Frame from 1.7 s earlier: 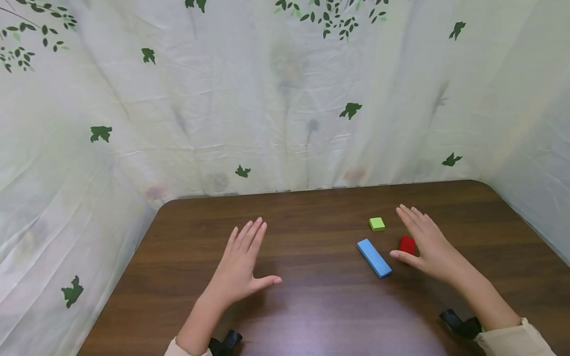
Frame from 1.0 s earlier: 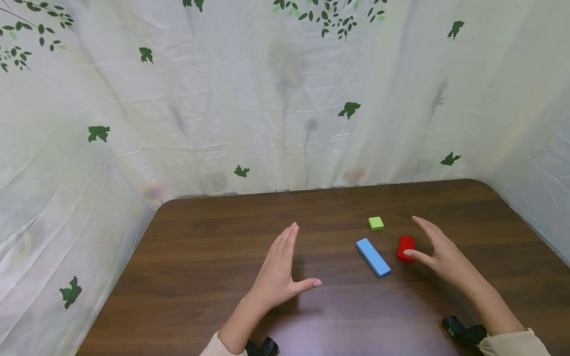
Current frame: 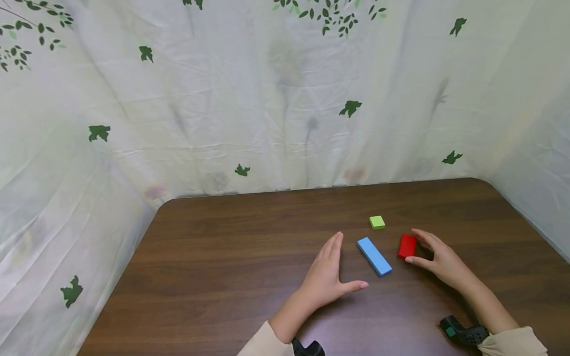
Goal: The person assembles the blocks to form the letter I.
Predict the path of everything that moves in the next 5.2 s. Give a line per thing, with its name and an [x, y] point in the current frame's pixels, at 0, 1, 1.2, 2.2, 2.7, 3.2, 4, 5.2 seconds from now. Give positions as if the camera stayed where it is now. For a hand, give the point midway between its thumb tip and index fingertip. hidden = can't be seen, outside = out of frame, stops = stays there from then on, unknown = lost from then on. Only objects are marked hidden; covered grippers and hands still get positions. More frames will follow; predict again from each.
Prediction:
long blue block: [374, 256] [374, 256] [374, 256] [371, 252] [361, 253] [347, 257] [330, 260] hidden
left hand: [345, 256] [363, 255] [363, 254] [359, 253] [348, 255] [336, 257] [319, 259] unknown

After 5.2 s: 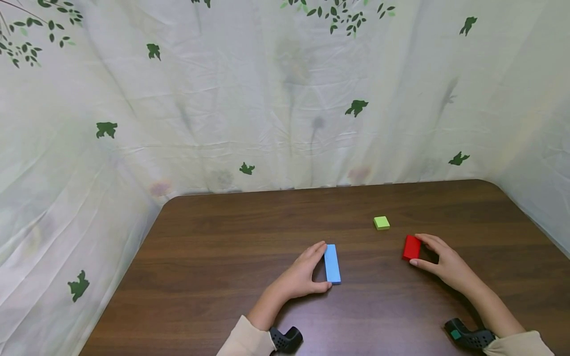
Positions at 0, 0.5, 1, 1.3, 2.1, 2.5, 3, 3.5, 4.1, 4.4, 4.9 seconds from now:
red rectangular block: [411, 247] [411, 247] [412, 247] [407, 248] [386, 257] [372, 268] [359, 283] [351, 294] [344, 302] [341, 303] [339, 304]
right hand: [405, 248] [406, 249] [405, 249] [400, 249] [379, 260] [367, 270] [352, 284] [343, 295] [336, 302] [333, 304] [332, 304]

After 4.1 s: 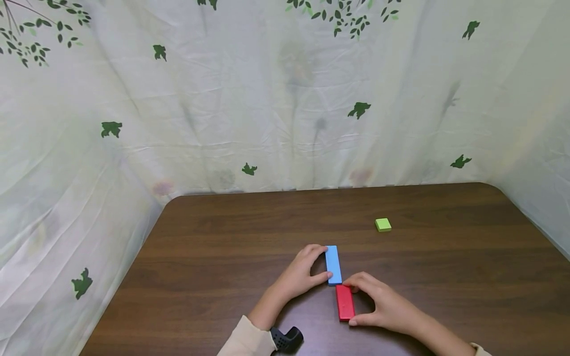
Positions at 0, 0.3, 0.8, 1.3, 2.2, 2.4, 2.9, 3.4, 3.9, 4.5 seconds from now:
right hand: [338, 303] [335, 305] [334, 305] [333, 303] [332, 301] [332, 301] [332, 301] [332, 301] [333, 301] [335, 285]

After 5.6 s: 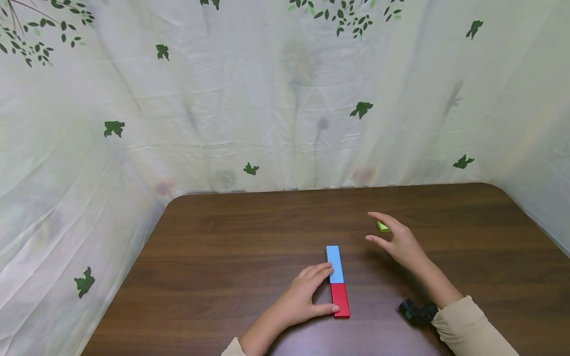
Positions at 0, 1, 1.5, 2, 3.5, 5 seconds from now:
small green square block: [383, 226] [383, 226] [384, 225] [382, 223] [348, 228] [331, 236]
right hand: [360, 227] [375, 221] [376, 223] [374, 222] [339, 228] [322, 235]

